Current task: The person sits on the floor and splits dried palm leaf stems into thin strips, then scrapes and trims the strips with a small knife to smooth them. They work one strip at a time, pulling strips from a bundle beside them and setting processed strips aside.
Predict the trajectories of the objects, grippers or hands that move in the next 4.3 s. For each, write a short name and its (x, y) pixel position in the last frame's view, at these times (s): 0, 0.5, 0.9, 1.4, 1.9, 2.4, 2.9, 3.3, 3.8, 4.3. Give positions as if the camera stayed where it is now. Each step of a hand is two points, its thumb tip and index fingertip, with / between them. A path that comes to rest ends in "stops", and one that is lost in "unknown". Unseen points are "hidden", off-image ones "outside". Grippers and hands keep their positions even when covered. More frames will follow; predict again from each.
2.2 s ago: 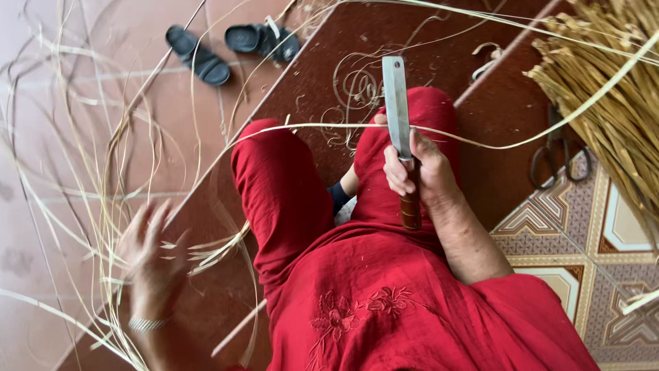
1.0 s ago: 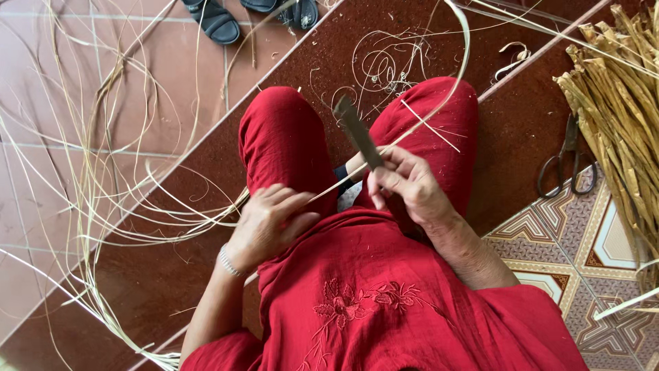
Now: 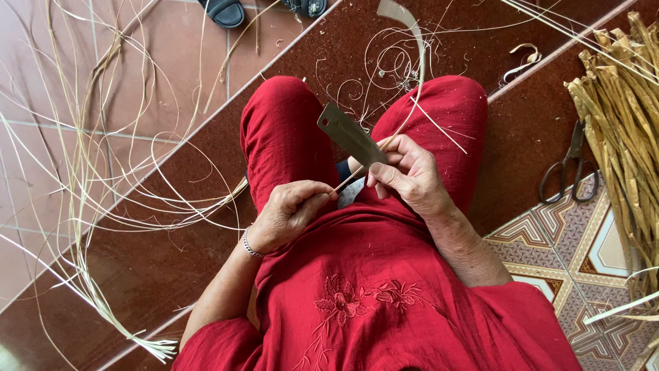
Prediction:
knife with wooden handle: (373, 161) (372, 160) (363, 164) (370, 165) (379, 159) (380, 154) (373, 155) (383, 152) (384, 152) (406, 131)
thin pale palm strip: (396, 134) (394, 134) (388, 133) (387, 136) (390, 134) (396, 128) (395, 126) (405, 131) (406, 132) (372, 161)
left hand: (328, 197)/(331, 195) (325, 201)/(331, 200) (339, 194)/(342, 183) (336, 191)/(341, 187) (341, 191)/(344, 185) (333, 197)/(337, 194) (343, 203)/(345, 183) (333, 195)/(336, 192) (324, 206)/(327, 201) (307, 215)/(310, 209)
right hand: (376, 166)/(375, 154) (375, 163)/(375, 153) (366, 172)/(364, 156) (374, 170)/(371, 153) (381, 162)/(377, 149) (384, 160)/(383, 144) (377, 163)/(378, 146) (385, 161)/(386, 149) (392, 155)/(392, 144) (411, 135)/(413, 124)

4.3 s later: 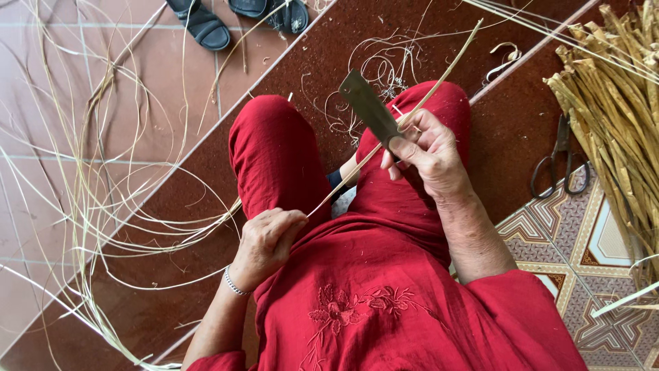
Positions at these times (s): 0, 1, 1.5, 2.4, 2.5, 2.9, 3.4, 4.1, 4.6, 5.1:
knife with wooden handle: (390, 136) (471, 86) (559, 82) (430, 94) (432, 93) (437, 106) (395, 97) (346, 113) (345, 144) (370, 125)
thin pale palm strip: (360, 168) (375, 156) (273, 143) (112, 74) (130, 45) outside (186, 100) (212, 11) (270, 62) (226, 85)
thin pale palm strip: hidden hidden hidden hidden (198, 57) outside (324, 99) (359, 55) (360, 90) (330, 133)
left hand: (301, 225)/(303, 219) (280, 235)/(281, 232) (240, 219)/(244, 214) (145, 74)/(145, 71) (149, 50)/(149, 47) (200, 14)/(212, 18) (208, 173)/(214, 172) (264, 128)/(272, 124) (310, 146)/(311, 144) (283, 174)/(287, 170)
right hand: (395, 140)/(397, 129) (474, 85)/(476, 79) (586, 47)/(580, 47) (430, 71)/(415, 61) (431, 73)/(415, 62) (435, 84)/(421, 62) (396, 51)/(354, 16) (338, 108)/(333, 73) (341, 136)/(334, 119) (368, 119)/(365, 105)

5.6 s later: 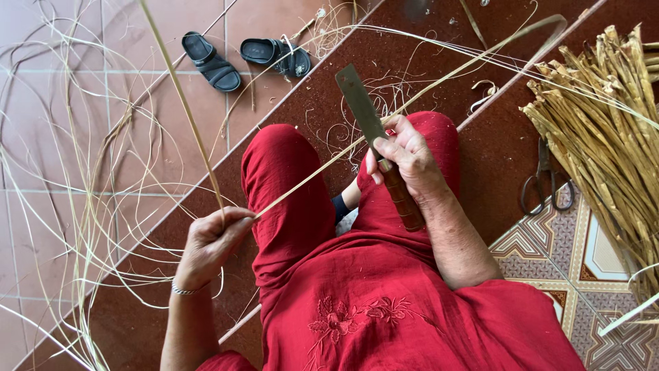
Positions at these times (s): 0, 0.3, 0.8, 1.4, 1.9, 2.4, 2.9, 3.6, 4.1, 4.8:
knife with wooden handle: (380, 147) (394, 139) (402, 135) (387, 150) (355, 171) (514, 123) (347, 194) (358, 185) (374, 171) (391, 154)
thin pale palm strip: (196, 134) (144, 130) (211, 129) (287, 129) (297, 121) (286, 118) (305, 121) (293, 145) (280, 154) (263, 155)
thin pale palm strip: (335, 160) (332, 157) (323, 143) (342, 141) (368, 135) (340, 114) (359, 151) (367, 149) (339, 184) (340, 182)
left hand: (247, 222)/(254, 218) (214, 231)/(220, 225) (178, 208)/(180, 192) (313, 174)/(317, 172) (313, 180)/(316, 172) (304, 171)/(306, 173) (308, 195)/(314, 202) (310, 213)/(312, 217) (290, 228)/(293, 233) (269, 237)/(271, 242)
right hand: (380, 141)/(378, 130) (393, 130)/(393, 121) (402, 126)/(402, 116) (386, 145)/(383, 126) (356, 172)/(348, 135) (521, 107)/(564, 76) (348, 189)/(337, 171) (358, 180)/(354, 166) (375, 164)/(373, 154) (389, 148)/(388, 140)

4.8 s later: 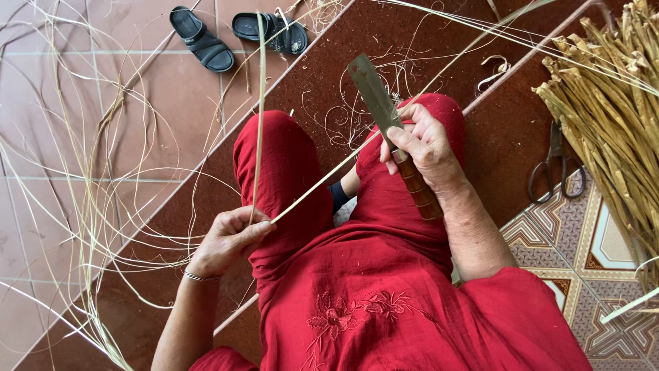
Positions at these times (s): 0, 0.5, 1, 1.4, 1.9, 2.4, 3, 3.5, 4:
knife with wooden handle: (394, 137) (421, 118) (420, 124) (373, 145) (392, 134) (418, 126) (459, 112) (533, 103) (388, 146)
thin pale palm strip: (259, 139) (235, 141) (254, 140) (304, 116) (313, 117) (290, 122) (257, 128) (249, 111) (234, 104)
thin pale palm strip: (340, 167) (331, 167) (329, 156) (328, 162) (345, 155) (342, 159) (344, 156) (311, 103) (312, 139)
left hand: (269, 224)/(271, 229) (235, 229)/(240, 233) (205, 197)/(209, 193) (275, 182)/(278, 171) (284, 202)/(292, 201) (263, 212)/(273, 210) (233, 221)/(243, 216) (227, 189)/(231, 182) (250, 192)/(252, 182)
right hand: (392, 130)/(391, 121) (422, 110)/(423, 101) (420, 112)/(423, 105) (373, 138)/(375, 130) (393, 127)/(392, 119) (417, 117)/(415, 111) (463, 99)/(462, 96) (547, 87)/(540, 88) (396, 142)/(373, 115)

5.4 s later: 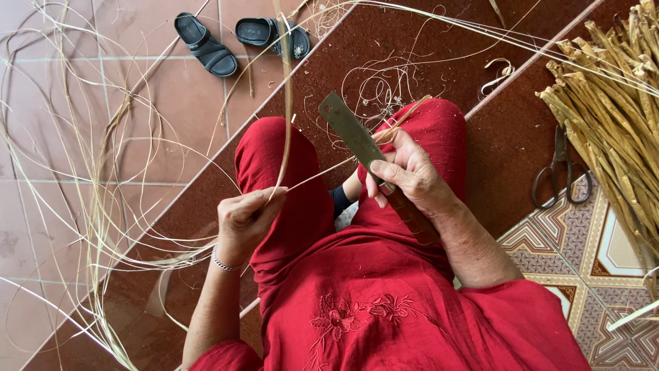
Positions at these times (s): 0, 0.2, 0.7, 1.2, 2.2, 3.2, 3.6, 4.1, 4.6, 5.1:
knife with wooden handle: (377, 168) (379, 166) (408, 146) (373, 170) (362, 181) (362, 179) (385, 169) (358, 184) (385, 161) (365, 183)
thin pale palm strip: (287, 129) (330, 138) (308, 137) (324, 147) (364, 135) (374, 127) (345, 168) (353, 153) (350, 164) (366, 137)
thin pale palm strip: (335, 166) (340, 162) (347, 164) (343, 162) (374, 128) (380, 130) (357, 160) (372, 142) (362, 159) (377, 125)
left hand: (281, 197)/(282, 189) (278, 200)/(283, 186) (282, 205)/(282, 197) (315, 193)/(312, 177) (335, 178)/(336, 158) (330, 186)/(342, 163) (329, 188)/(333, 173) (326, 185)/(336, 165) (326, 193)/(332, 176) (324, 184)/(333, 167)
right hand: (378, 163)/(371, 142) (380, 161)/(374, 138) (403, 137)/(398, 122) (371, 164)/(367, 144) (361, 182)/(353, 149) (365, 177)/(352, 149) (385, 162)/(390, 113) (357, 183)/(348, 156) (385, 154)/(373, 131) (363, 187)/(366, 145)

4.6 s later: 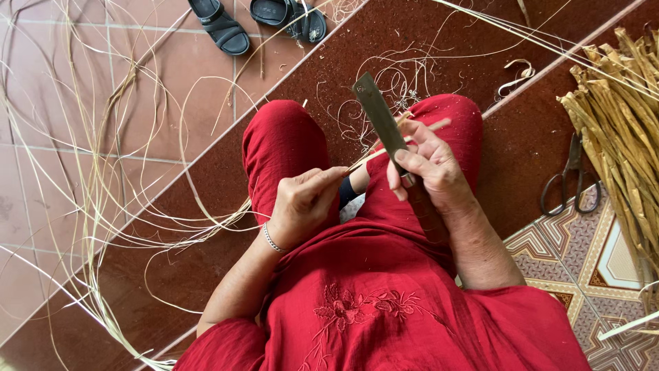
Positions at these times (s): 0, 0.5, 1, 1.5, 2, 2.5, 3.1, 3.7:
knife with wooden handle: (399, 157) (376, 178) (378, 176) (394, 172) (396, 170) (486, 143) (380, 174) (365, 173)
thin pale palm strip: (362, 158) (382, 131) (381, 117) (385, 123) (388, 121) (355, 137) (319, 138) (346, 125)
thin pale palm strip: (376, 154) (395, 119) (353, 155) (388, 131) (396, 129) (378, 153) (377, 144) (386, 128)
left hand: (336, 185)/(344, 169) (334, 176)/(345, 159) (336, 177)/(344, 157) (334, 178)/(344, 163) (341, 173)/(348, 160) (326, 178)/(333, 171) (299, 182)/(307, 178) (329, 188)/(327, 189)
right hand: (400, 150)/(389, 125) (375, 182)/(381, 139) (376, 175)/(371, 134) (397, 173)/(377, 143) (392, 171)/(387, 136) (503, 114)/(485, 92) (383, 174)/(365, 140) (366, 176)/(359, 157)

